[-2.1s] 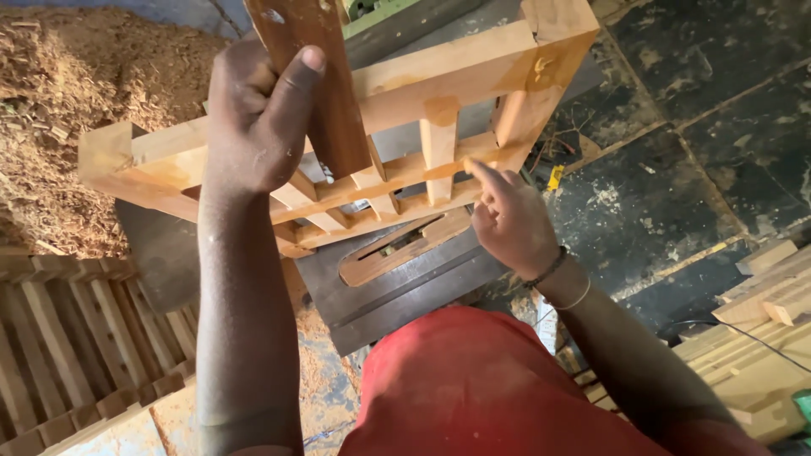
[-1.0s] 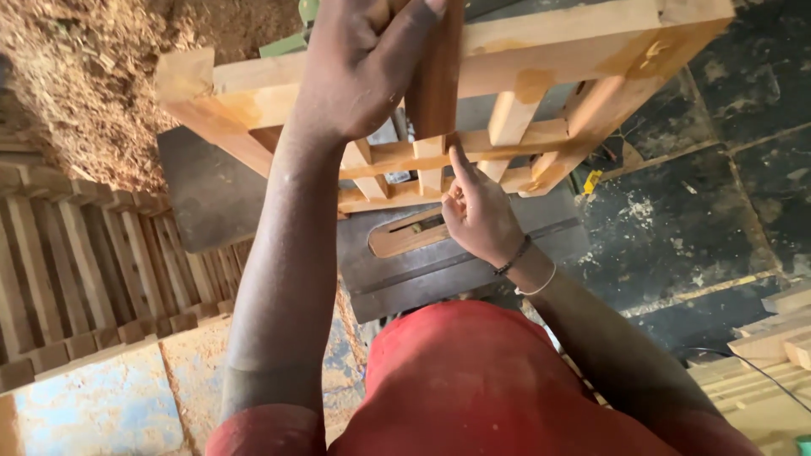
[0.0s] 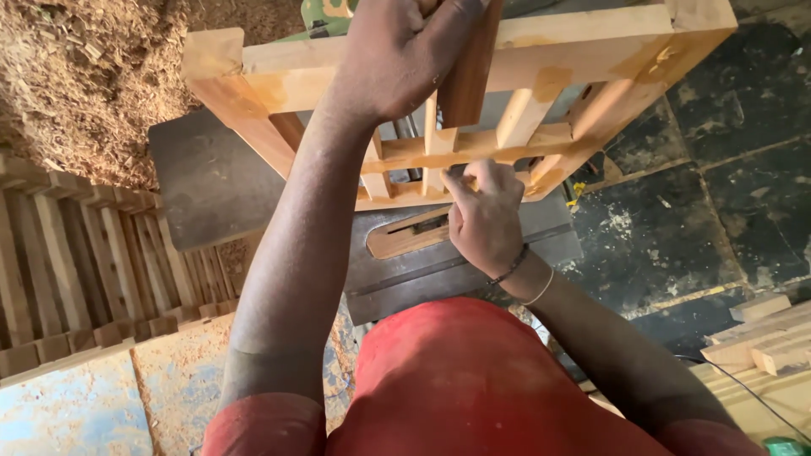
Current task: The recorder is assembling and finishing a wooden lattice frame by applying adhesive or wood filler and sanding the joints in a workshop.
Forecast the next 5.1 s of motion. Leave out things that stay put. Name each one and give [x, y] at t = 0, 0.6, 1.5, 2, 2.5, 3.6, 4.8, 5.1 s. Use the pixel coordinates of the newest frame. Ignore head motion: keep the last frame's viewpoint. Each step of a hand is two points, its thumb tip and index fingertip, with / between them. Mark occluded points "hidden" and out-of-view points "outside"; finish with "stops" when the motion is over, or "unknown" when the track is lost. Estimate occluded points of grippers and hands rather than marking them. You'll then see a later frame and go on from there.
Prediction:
brown scraper with wood filler: [471, 57] [475, 64] [470, 57] [464, 65] [473, 61] [496, 51] [485, 65] [465, 83]
left hand: outside/[458, 10] [479, 4]/[469, 6] outside outside/[478, 10] outside [490, 11]/[486, 7] [504, 12]/[499, 10] outside/[506, 11]
right hand: [462, 198]/[451, 162] [478, 186]/[464, 149] [436, 180]/[416, 135] [425, 172]/[411, 138] [408, 175]/[397, 145] [437, 206]/[433, 175] [411, 188]/[395, 154] [399, 175]/[385, 135]

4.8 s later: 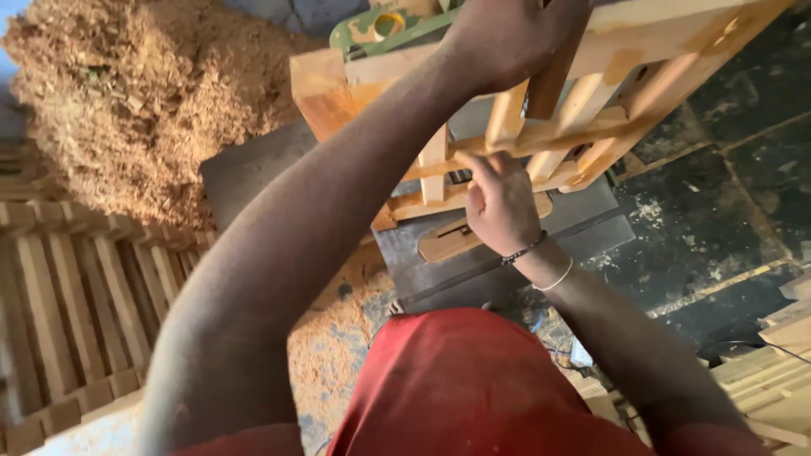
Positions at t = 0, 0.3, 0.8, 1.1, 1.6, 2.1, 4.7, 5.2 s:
brown scraper with wood filler: [558, 63] [534, 82] [537, 89] [553, 87] [555, 102] [556, 121] hidden outside
left hand: [581, 13]/[570, 13] [586, 0]/[574, 14] [578, 7]/[589, 22] [596, 4]/[587, 32] [592, 48]/[579, 50] [589, 75]/[571, 79] unknown
right hand: [474, 189]/[458, 158] [459, 179]/[446, 141] [453, 182]/[441, 143] [433, 195]/[420, 162] [410, 177]/[412, 164] [407, 181]/[408, 164] [383, 190]/[389, 160] [498, 221]/[508, 185]

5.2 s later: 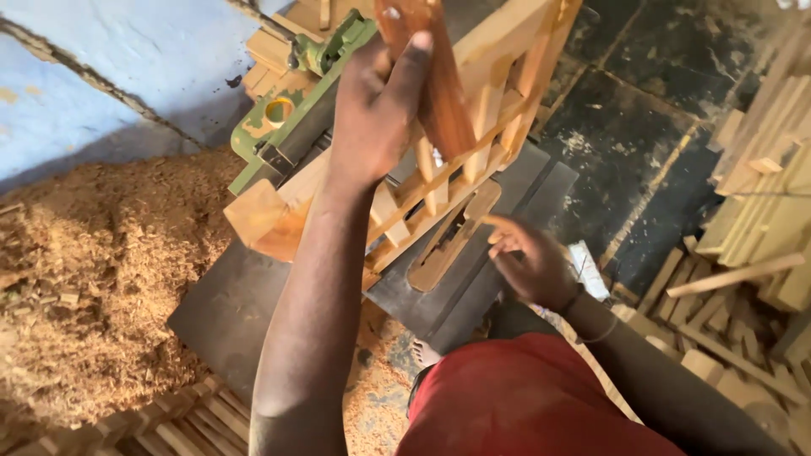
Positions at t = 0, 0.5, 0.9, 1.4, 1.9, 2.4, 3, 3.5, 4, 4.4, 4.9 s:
wooden lattice frame: [424, 158] [424, 158] [424, 158] [424, 158] [438, 162] [437, 167] [437, 183] [428, 182] [414, 199] [412, 192] [423, 197]
brown scraper with wood filler: [431, 70] [463, 65] [474, 70] [483, 81] [502, 97] [511, 89] [487, 116] [502, 139] [513, 97] [563, 13] outside
left hand: [422, 37]/[441, 62] [446, 46]/[467, 83] [474, 74]/[471, 123] [484, 73]/[470, 99] [492, 108]/[482, 81] [487, 99]/[461, 51] [419, 112]/[416, 86] [404, 103]/[408, 81] [396, 108]/[384, 75] [392, 111]/[382, 79] [439, 67]/[420, 61]
right hand: [496, 254]/[486, 219] [580, 123]/[585, 43] [580, 112]/[569, 26] [521, 147]/[540, 64] [530, 126]/[516, 78] [529, 110]/[523, 62] [474, 154]/[476, 108] [519, 140]/[472, 135] [530, 92]/[479, 101] [572, 28]/[525, 29] outside

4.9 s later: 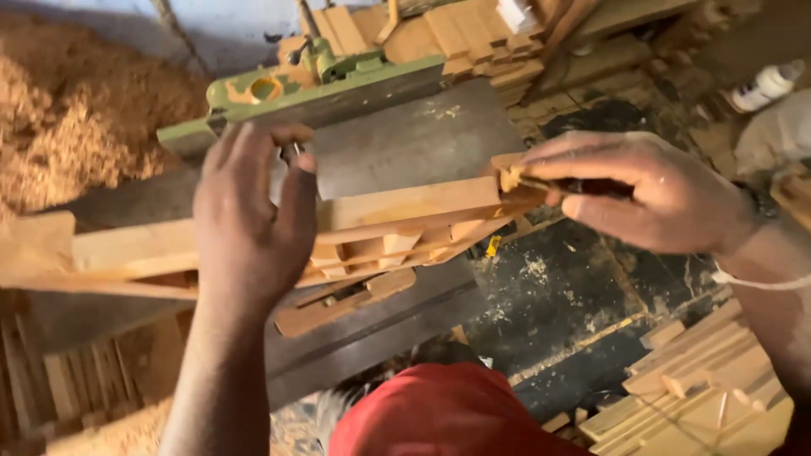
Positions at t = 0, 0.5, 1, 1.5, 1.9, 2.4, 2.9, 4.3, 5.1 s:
wooden lattice frame: [323, 234] [302, 245] [295, 238] [282, 240] [280, 236] [276, 245] [283, 251] [283, 245] [276, 255]
brown scraper with wood filler: [577, 187] [559, 214] [544, 239] [519, 221] [536, 211] [539, 204] [499, 283] [482, 246] [499, 234]
left hand: [312, 155]/[303, 137] [336, 170]/[313, 154] [332, 166]/[308, 158] [316, 176]/[318, 162] [313, 180]/[319, 162] [310, 184]/[316, 156] [332, 212]/[337, 181] [376, 207]/[388, 180] [375, 207]/[387, 153]
right hand: [569, 209]/[531, 176] [532, 222]/[512, 172] [532, 243]/[518, 212] [518, 232]/[476, 194] [521, 233]/[499, 184] [510, 211]/[508, 182] [473, 258]/[473, 232] [463, 248]/[474, 195] [473, 210]/[488, 199]

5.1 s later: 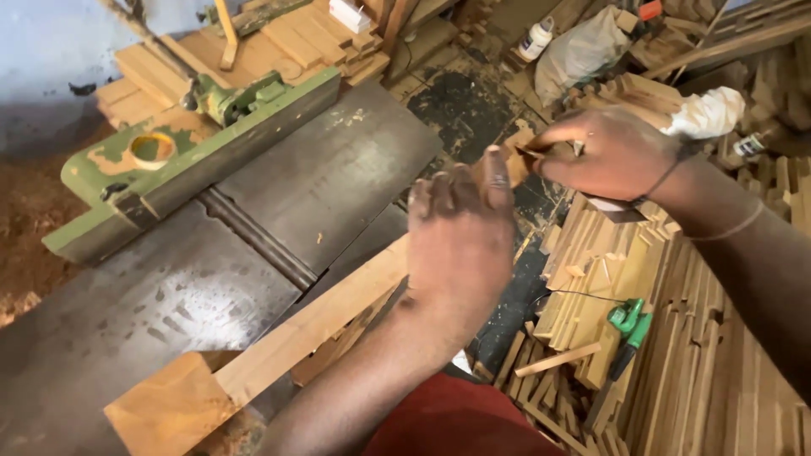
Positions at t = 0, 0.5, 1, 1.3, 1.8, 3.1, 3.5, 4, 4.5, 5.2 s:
wooden lattice frame: [348, 304] [348, 293] [336, 289] [374, 287] [377, 294] [350, 302] [331, 306] [329, 303] [336, 308] [352, 309]
brown scraper with wood filler: [577, 177] [580, 213] [662, 234] [689, 215] [583, 161] [544, 132] [563, 135] [579, 166] [568, 147] [605, 97]
left hand: [491, 203]/[482, 149] [486, 207]/[489, 147] [481, 203]/[490, 130] [486, 191]/[488, 143] [504, 191]/[478, 113] [484, 179]/[503, 106] [481, 181]/[505, 117] [485, 178]/[507, 112] [488, 182]/[513, 114] [495, 189]/[513, 114]
right hand: [547, 167]/[543, 153] [537, 222]/[531, 217] [642, 219]/[613, 186] [680, 199]/[638, 161] [565, 184]/[540, 141] [588, 133]/[539, 142] [605, 138]/[557, 129] [587, 173]/[550, 144] [591, 147]/[535, 139] [639, 97]/[581, 92]

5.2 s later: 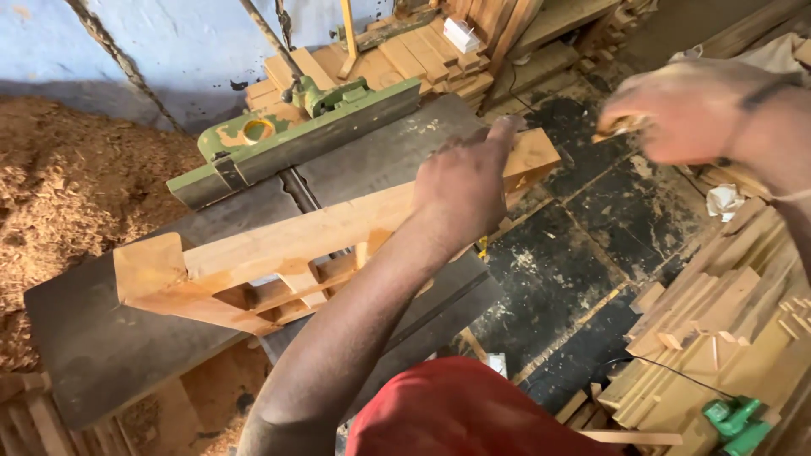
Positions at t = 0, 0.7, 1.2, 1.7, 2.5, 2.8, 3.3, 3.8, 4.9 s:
wooden lattice frame: [336, 247] [435, 231] [435, 228] [449, 213] [446, 228] [404, 228] [316, 205] [309, 200] [318, 200]
brown scraper with wood filler: [627, 127] [629, 234] [604, 240] [590, 264] [545, 324] [509, 353] [245, 303] [206, 383] [245, 315]
left hand: [483, 179]/[511, 116] [538, 146]/[567, 120] [437, 138]/[408, 157] [339, 175]/[299, 190] [303, 280]/[281, 172] [292, 313]/[297, 204] [221, 328]/[257, 237] [229, 324]/[244, 233] [233, 328]/[260, 244]
right hand: [660, 130]/[605, 120] [634, 233]/[622, 202] [612, 234]/[593, 204] [597, 257]/[584, 229] [559, 324]/[548, 287] [542, 355]/[521, 304] [222, 331]/[253, 285] [176, 394]/[238, 357] [211, 347]/[264, 295]

